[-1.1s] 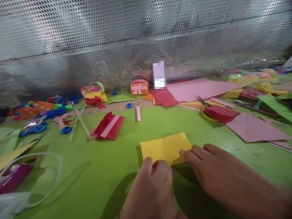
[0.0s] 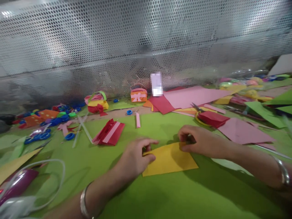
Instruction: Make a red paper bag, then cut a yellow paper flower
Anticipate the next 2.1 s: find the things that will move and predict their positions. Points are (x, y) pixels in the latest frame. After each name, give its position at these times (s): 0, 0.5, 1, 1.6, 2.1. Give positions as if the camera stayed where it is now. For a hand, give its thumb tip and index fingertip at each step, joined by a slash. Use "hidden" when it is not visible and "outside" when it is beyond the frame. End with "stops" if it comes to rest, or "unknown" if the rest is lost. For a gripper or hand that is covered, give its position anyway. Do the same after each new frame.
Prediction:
yellow paper sheet: (169, 159) (164, 152) (165, 153) (165, 139) (145, 144)
left hand: (156, 157)/(157, 142) (150, 137)/(150, 142) (147, 134)/(149, 141) (146, 135)/(143, 141) (159, 144)/(155, 142)
right hand: (181, 147)/(182, 144) (179, 143)/(185, 149) (178, 143)/(190, 152) (180, 133)/(188, 141) (172, 139)/(178, 151)

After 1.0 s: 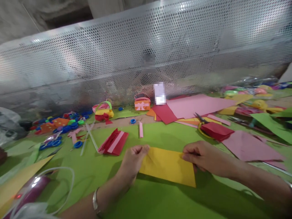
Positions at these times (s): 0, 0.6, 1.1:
yellow paper sheet: (167, 165) (168, 151) (148, 156)
left hand: (150, 145)/(152, 152) (149, 146)/(146, 151) (161, 156)/(158, 153)
right hand: (181, 155)/(194, 166) (183, 146)/(191, 154) (174, 153)/(180, 165)

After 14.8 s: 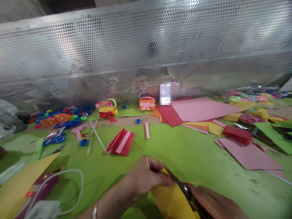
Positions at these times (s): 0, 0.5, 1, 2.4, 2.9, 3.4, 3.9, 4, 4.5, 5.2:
yellow paper sheet: (172, 200) (179, 202) (177, 185) (169, 204) (160, 212) (182, 185) (184, 213) (184, 212) (192, 215) (186, 212)
scissors with yellow and red handles: hidden (212, 177) (207, 180) (204, 181) (213, 179) (205, 176) (194, 190) (199, 189) (199, 192) (199, 195)
left hand: (181, 187)/(177, 181) (174, 173)/(170, 174) (166, 158)/(162, 159) (179, 183)/(176, 187) (190, 196)/(199, 212) (169, 158)/(167, 154) (175, 179)/(169, 174) (174, 177)/(168, 173) (181, 178)/(170, 170) (179, 179)/(171, 172)

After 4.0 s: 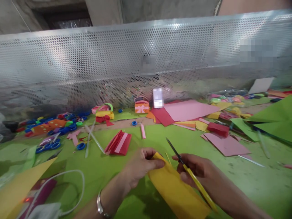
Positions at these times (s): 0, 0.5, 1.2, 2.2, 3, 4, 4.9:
yellow paper sheet: (177, 192) (183, 192) (178, 192) (177, 191) (176, 193) (176, 191) (181, 191)
scissors with yellow and red handles: (188, 171) (187, 171) (190, 178) (188, 180) (187, 180) (188, 180) (215, 150)
left hand: (168, 165)/(163, 163) (173, 164)/(164, 160) (172, 166)/(166, 162) (172, 167)/(167, 165) (174, 172)/(169, 167) (175, 169)/(170, 165) (170, 167)/(167, 167)
right hand: (176, 173)/(172, 169) (182, 188)/(170, 171) (187, 193)/(175, 179) (193, 193)/(177, 180) (193, 194)/(176, 179) (193, 191)/(178, 180) (209, 151)/(206, 142)

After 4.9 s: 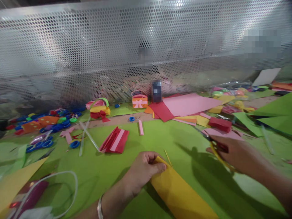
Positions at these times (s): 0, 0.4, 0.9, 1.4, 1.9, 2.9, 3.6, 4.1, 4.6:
yellow paper sheet: (180, 193) (169, 172) (168, 156) (173, 162) (171, 157) (180, 170) (185, 183) (169, 168) (167, 158)
scissors with yellow and red handles: (215, 147) (242, 149) stops
left hand: (168, 168)/(166, 167) (158, 151)/(156, 151) (167, 156)/(164, 156) (164, 153)/(163, 151) (165, 159)/(160, 149) (169, 168)/(175, 173) (181, 170)/(175, 175) (164, 156)/(163, 160) (171, 166)/(166, 163)
right hand: (209, 149)/(206, 138) (193, 141)/(189, 139) (171, 147)/(177, 154) (176, 151)/(174, 151) (178, 149)/(173, 150) (173, 152)/(172, 157) (174, 155)/(177, 162) (173, 159)/(176, 165) (171, 160)/(175, 164)

